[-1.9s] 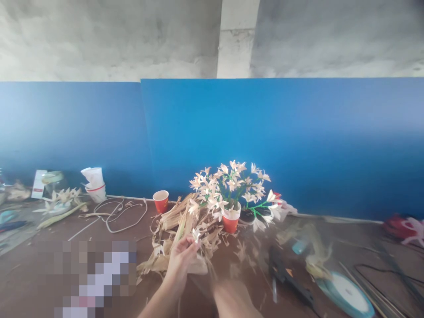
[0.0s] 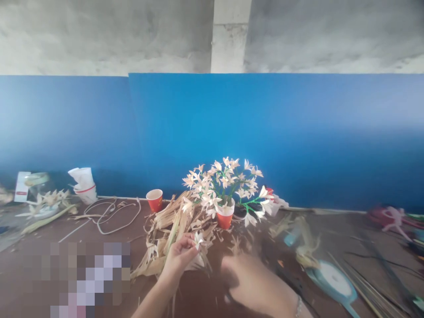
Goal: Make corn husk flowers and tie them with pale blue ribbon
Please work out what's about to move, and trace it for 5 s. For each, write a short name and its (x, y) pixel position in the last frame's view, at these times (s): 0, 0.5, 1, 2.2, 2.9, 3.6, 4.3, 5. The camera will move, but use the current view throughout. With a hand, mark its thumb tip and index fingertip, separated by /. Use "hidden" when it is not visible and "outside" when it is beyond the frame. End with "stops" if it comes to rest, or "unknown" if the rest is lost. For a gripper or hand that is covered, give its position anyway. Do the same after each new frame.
small corn husk flower: (198, 240) (205, 249) (211, 255) (205, 246) (214, 260) stops
black scissors: (229, 290) (225, 306) outside stops
left hand: (200, 246)/(195, 252) (207, 255)/(201, 258) (214, 262)/(208, 264) (207, 254)/(202, 257) (211, 267)/(211, 269) (208, 268)/(213, 267) (208, 265)/(210, 270) (209, 263)/(212, 267)
right hand: (230, 291)/(225, 285) (208, 301)/(208, 287) (290, 271)/(281, 261) (247, 265)/(234, 247) (221, 267)/(222, 277) (221, 267)/(221, 279) (221, 268)/(222, 279) (218, 271)/(217, 280)

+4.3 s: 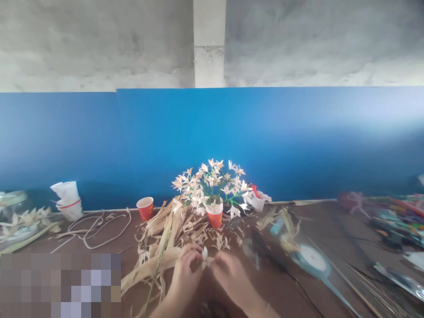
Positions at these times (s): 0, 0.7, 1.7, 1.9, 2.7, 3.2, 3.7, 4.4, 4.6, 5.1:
small corn husk flower: (205, 257) (206, 257) (203, 252) (201, 251) (196, 245) (198, 245) (198, 248) (197, 245) (200, 248) (199, 244)
left hand: (202, 264)/(204, 268) (203, 261)/(206, 265) (200, 256)/(203, 261) (199, 255)/(201, 260) (199, 249)/(203, 251) (203, 250)/(202, 260) (204, 257)/(205, 259) (201, 253)/(205, 254) (204, 261)/(208, 250) (200, 248)/(200, 252)
right hand: (214, 263)/(215, 274) (211, 266)/(211, 276) (223, 232)/(222, 224) (226, 230)/(227, 228) (210, 254)/(208, 262) (230, 240)/(228, 246) (225, 258)/(225, 259) (225, 246)/(226, 253) (220, 253)/(221, 258) (222, 249)/(220, 263)

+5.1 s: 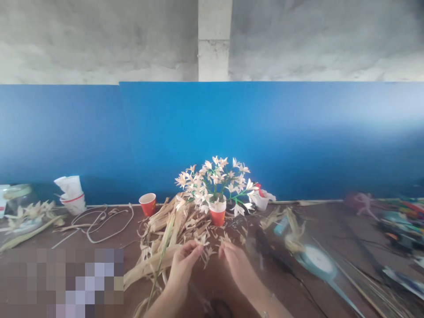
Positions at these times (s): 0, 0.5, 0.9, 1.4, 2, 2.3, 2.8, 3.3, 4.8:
left hand: (203, 246)/(202, 250) (199, 243)/(205, 246) (200, 243)/(207, 248) (202, 246)/(207, 249) (205, 248)/(212, 256) (204, 247)/(212, 255) (203, 244)/(209, 251) (204, 246)/(213, 253) (206, 248)/(213, 255)
right hand: (225, 247)/(223, 261) (203, 264)/(209, 285) (200, 267)/(203, 287) (200, 265)/(203, 284) (202, 262)/(205, 279) (202, 262)/(206, 280) (201, 265)/(206, 286) (202, 262)/(205, 282) (203, 257)/(205, 277)

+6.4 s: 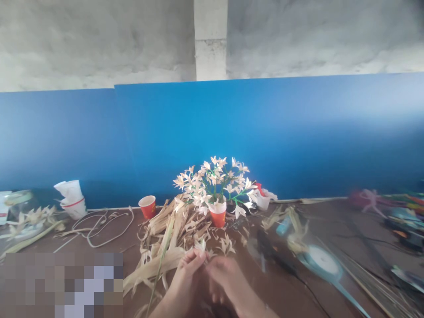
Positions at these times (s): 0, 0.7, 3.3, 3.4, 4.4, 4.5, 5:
right hand: (203, 261)/(206, 276) (204, 263)/(208, 279) (208, 261)/(212, 276) (208, 258)/(211, 275) (211, 269)/(199, 268) stops

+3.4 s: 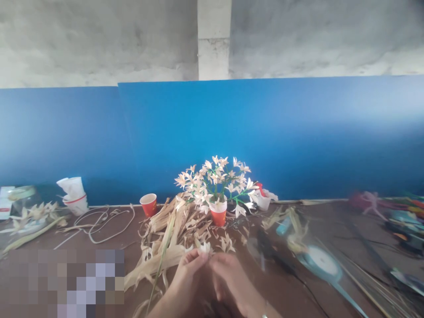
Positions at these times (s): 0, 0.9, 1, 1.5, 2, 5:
right hand: (208, 256)/(211, 273) (211, 267)/(200, 266) (212, 268)/(200, 266) (212, 267)/(201, 265) (212, 268)/(201, 266) (203, 265)/(206, 275)

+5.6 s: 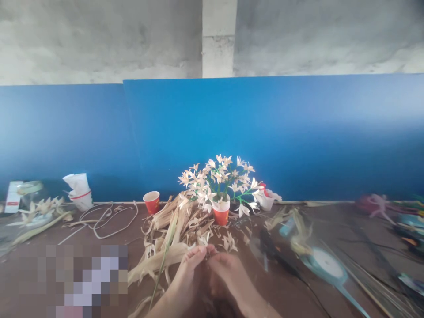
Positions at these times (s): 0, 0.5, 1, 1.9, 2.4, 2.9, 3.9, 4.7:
black hot glue gun: (272, 247) (272, 247) (272, 247) (272, 247) (272, 247) (271, 248) (234, 261) (233, 259)
left hand: (206, 247)/(210, 250) (208, 249)/(213, 255) (204, 246)/(205, 254) (212, 253)/(213, 258) (208, 245)/(209, 253) (210, 248)/(214, 252) (213, 250)/(209, 259) (213, 251)/(211, 260)
right hand: (208, 256)/(209, 272) (206, 258)/(207, 271) (203, 264)/(204, 274) (209, 263)/(201, 266) (239, 241)/(233, 237) (284, 263)/(277, 244) (232, 259)/(232, 262) (234, 259)/(233, 261)

